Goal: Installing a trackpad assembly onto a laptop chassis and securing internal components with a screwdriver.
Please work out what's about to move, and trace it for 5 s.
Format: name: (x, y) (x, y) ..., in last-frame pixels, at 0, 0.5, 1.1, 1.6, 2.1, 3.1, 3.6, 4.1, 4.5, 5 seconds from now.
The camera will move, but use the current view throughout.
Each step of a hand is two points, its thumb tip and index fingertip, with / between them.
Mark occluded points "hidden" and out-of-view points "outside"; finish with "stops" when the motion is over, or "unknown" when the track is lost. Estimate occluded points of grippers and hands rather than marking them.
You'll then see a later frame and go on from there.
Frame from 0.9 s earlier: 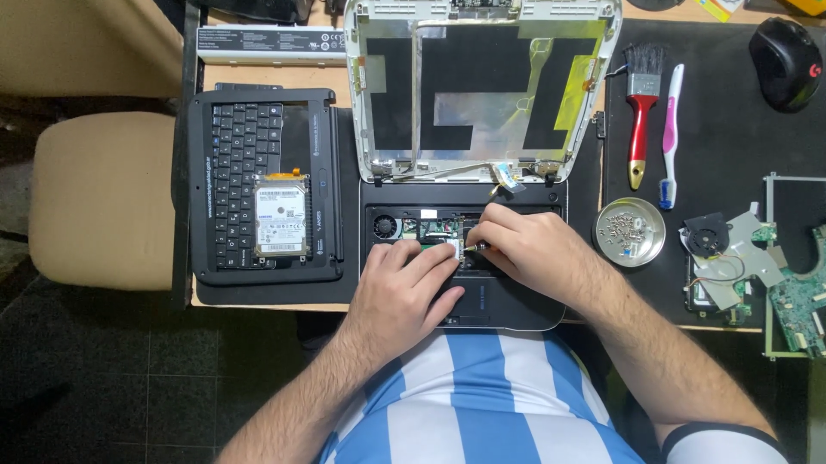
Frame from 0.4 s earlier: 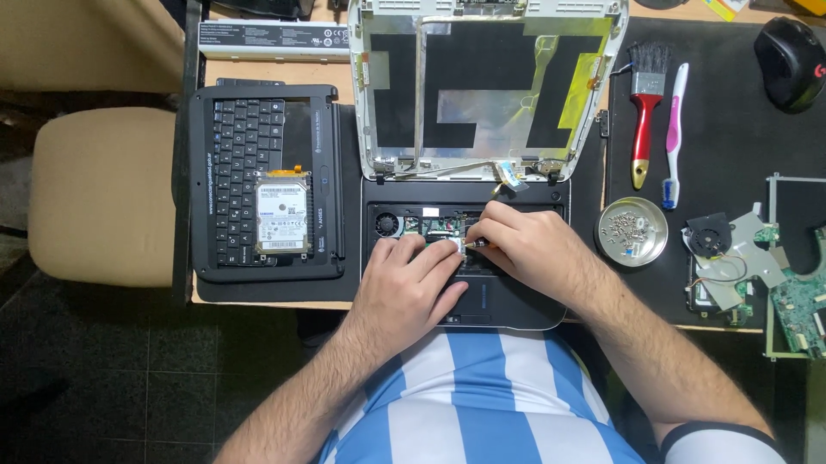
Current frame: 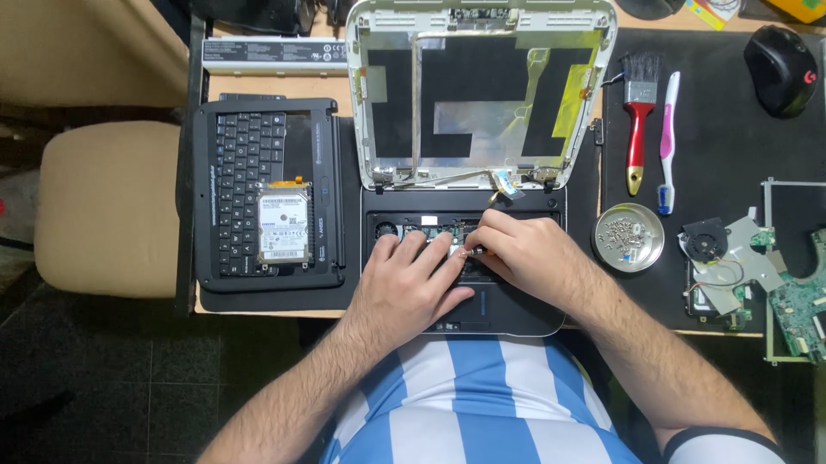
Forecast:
small orange-handled screwdriver: (480, 251) (480, 252) (480, 254) (482, 252) (482, 250) (482, 251) (501, 247) (514, 220) (547, 234) (586, 297)
left hand: (467, 290)/(459, 254) (470, 294)/(456, 255) (472, 295)/(458, 254) (465, 288)/(454, 257) (464, 284)/(456, 256) (467, 288)/(460, 253) (459, 279)/(455, 263) (436, 311)/(429, 315) (431, 305)/(414, 314) (429, 289)/(419, 283)
right hand: (482, 254)/(474, 243) (480, 256)/(476, 244) (480, 256)/(476, 245) (481, 255)/(475, 243) (481, 255)/(474, 242) (480, 256)/(475, 244) (484, 250)/(484, 234) (510, 221)/(500, 211) (549, 236)/(530, 224) (567, 290)/(565, 279)

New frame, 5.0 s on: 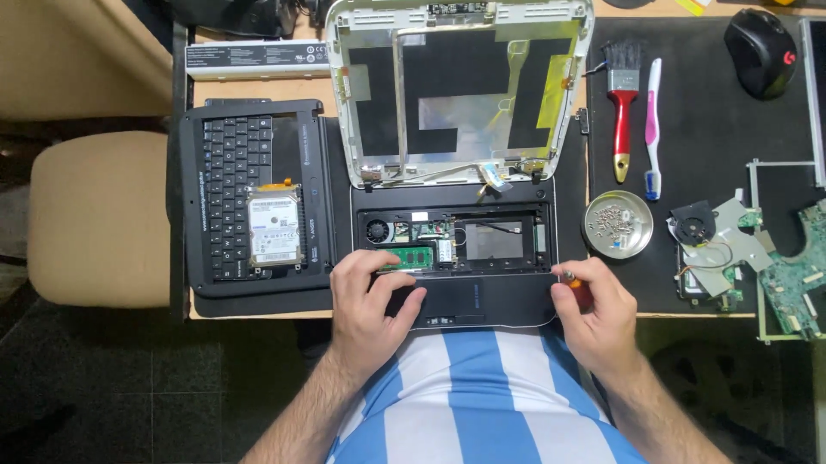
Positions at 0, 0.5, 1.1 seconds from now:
small orange-handled screwdriver: (576, 286) (577, 263) (572, 257)
left hand: (420, 286)/(410, 281) (353, 258)/(340, 285) (306, 248)/(236, 214)
right hand: (557, 280)/(554, 269) (574, 270)/(582, 258) (535, 291)/(544, 279)

